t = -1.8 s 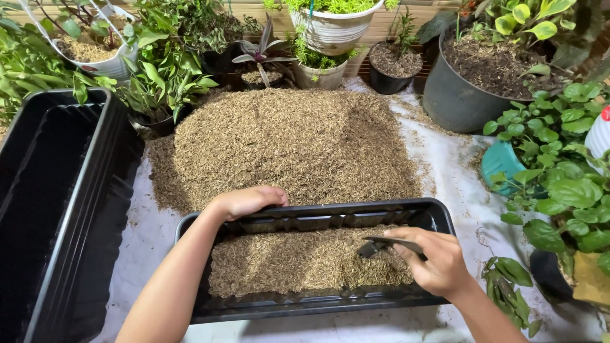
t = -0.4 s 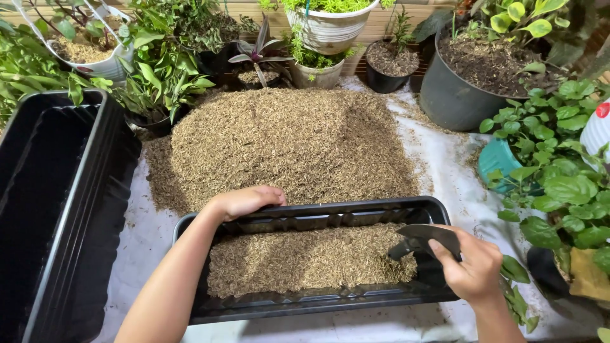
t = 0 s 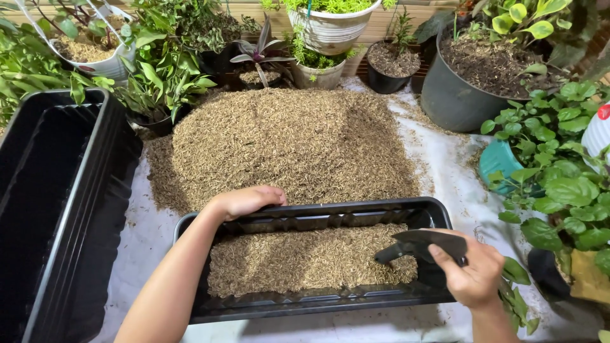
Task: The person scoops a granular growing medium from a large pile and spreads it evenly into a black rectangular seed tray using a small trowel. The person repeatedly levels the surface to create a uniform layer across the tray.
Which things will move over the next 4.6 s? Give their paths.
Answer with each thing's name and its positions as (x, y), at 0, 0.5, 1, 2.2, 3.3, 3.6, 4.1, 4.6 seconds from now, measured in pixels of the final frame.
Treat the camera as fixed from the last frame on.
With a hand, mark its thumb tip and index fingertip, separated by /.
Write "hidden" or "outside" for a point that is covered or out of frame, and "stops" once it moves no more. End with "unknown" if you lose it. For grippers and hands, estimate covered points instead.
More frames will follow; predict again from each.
small black garden trowel: (416, 246) (381, 253) (391, 258) (408, 256) (424, 224) (419, 225) (389, 239) (382, 236)
right hand: (435, 245)/(440, 232) (393, 251)/(389, 240) (398, 256)/(390, 246) (419, 254)/(413, 245) (440, 226)/(445, 219) (435, 226)/(437, 217) (400, 240)/(396, 227) (395, 238)/(393, 227)

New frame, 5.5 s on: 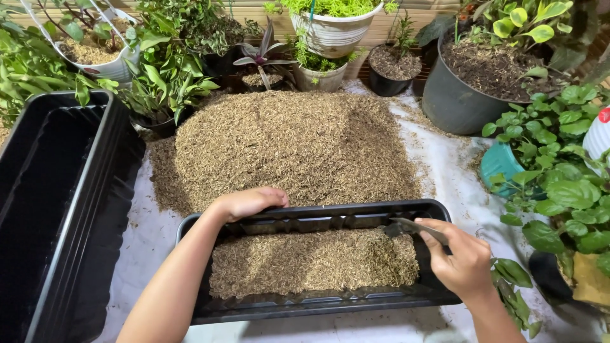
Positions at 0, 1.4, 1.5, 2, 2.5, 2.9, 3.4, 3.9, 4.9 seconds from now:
small black garden trowel: (410, 228) (416, 257) (404, 260) (375, 262) (354, 255) (333, 245) (330, 229) (326, 237) (329, 257)
right hand: (425, 233)/(424, 225) (432, 256)/(429, 241) (416, 259)/(408, 246) (386, 261)/(381, 247) (363, 255)/(358, 242) (347, 245)/(333, 234) (342, 230)/(346, 234) (337, 236)/(343, 241) (334, 251)/(344, 257)

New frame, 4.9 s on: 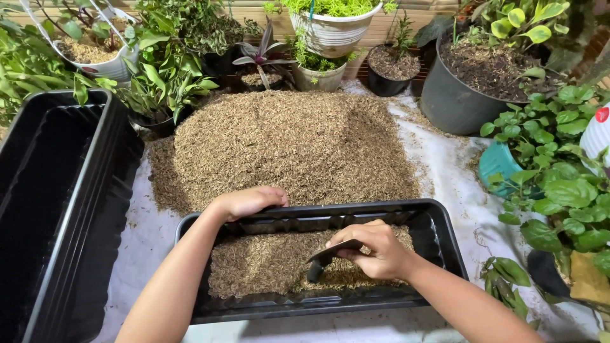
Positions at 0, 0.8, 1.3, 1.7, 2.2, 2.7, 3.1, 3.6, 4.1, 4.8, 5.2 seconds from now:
small black garden trowel: (328, 255) (326, 239) (331, 233) (334, 232) (342, 227) (360, 232) (384, 226) (405, 225) (417, 229) (433, 249) (422, 258)
right hand: (333, 249)/(343, 255) (335, 238)/(342, 243) (339, 231)/(346, 236) (345, 228)/(351, 235) (353, 228)/(357, 233) (386, 238)/(373, 235) (399, 232)/(399, 231) (423, 229)/(423, 228) (430, 233)/(429, 232) (453, 250)/(463, 239) (438, 258)/(439, 244)

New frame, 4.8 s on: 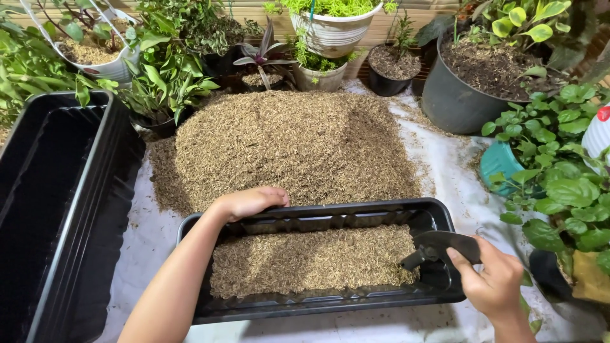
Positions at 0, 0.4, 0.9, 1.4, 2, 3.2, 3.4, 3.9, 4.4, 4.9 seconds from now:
small black garden trowel: (436, 249) (424, 258) (400, 244) (372, 226) (357, 243) (338, 248) (355, 246) (450, 172) (418, 177) (398, 162)
left hand: (285, 197)/(285, 212) (285, 196)/(285, 213) (284, 198)/(285, 214) (285, 198)/(285, 214) (288, 197)/(293, 209) (293, 207)/(283, 214) (292, 214)/(283, 215) stops
right hand: (455, 250)/(465, 239) (440, 257)/(441, 243) (414, 243)/(406, 229) (383, 227)/(380, 219) (362, 232)/(347, 215) (368, 258)/(367, 238) (399, 255)/(387, 236) (465, 196)/(476, 198) (420, 192)/(426, 189) (412, 176)/(409, 179)

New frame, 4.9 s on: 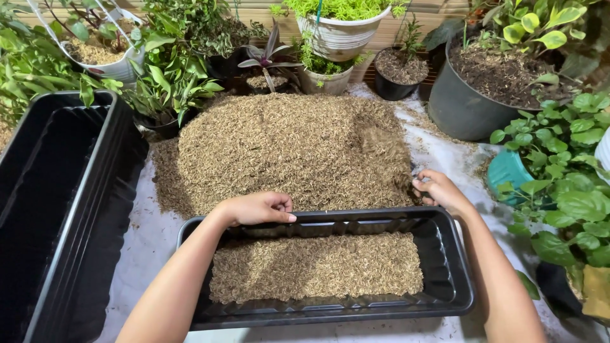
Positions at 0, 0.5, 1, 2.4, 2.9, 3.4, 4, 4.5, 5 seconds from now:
small black garden trowel: (402, 168) (412, 171) (363, 225) (265, 271) (257, 266) (253, 278) (275, 277) (281, 272) (303, 270)
right hand: (417, 182)/(413, 185) (429, 176)/(428, 177) (391, 232)/(380, 230) (294, 274)/(303, 268) (280, 274)/(284, 263) (279, 285)/(281, 270) (304, 284)/(305, 268) (311, 284)/(315, 279) (331, 279)/(337, 272)

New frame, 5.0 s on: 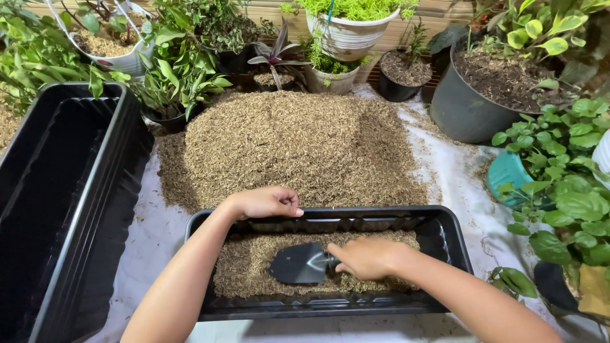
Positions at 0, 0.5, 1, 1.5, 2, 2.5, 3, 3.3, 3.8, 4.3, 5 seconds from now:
small black garden trowel: (309, 264) (329, 269) (422, 185) (438, 157) (406, 164) (407, 165) (409, 161) (398, 168) (343, 249) (332, 250) (334, 253)
right hand: (337, 273)/(342, 266) (359, 278)/(357, 266) (449, 213)/(456, 210) (442, 177)/(452, 177) (407, 178)/(412, 172) (409, 175)/(411, 178) (422, 173)/(421, 176) (420, 182)/(416, 182) (375, 252)/(361, 243) (369, 260)/(378, 256) (369, 263)/(362, 249)

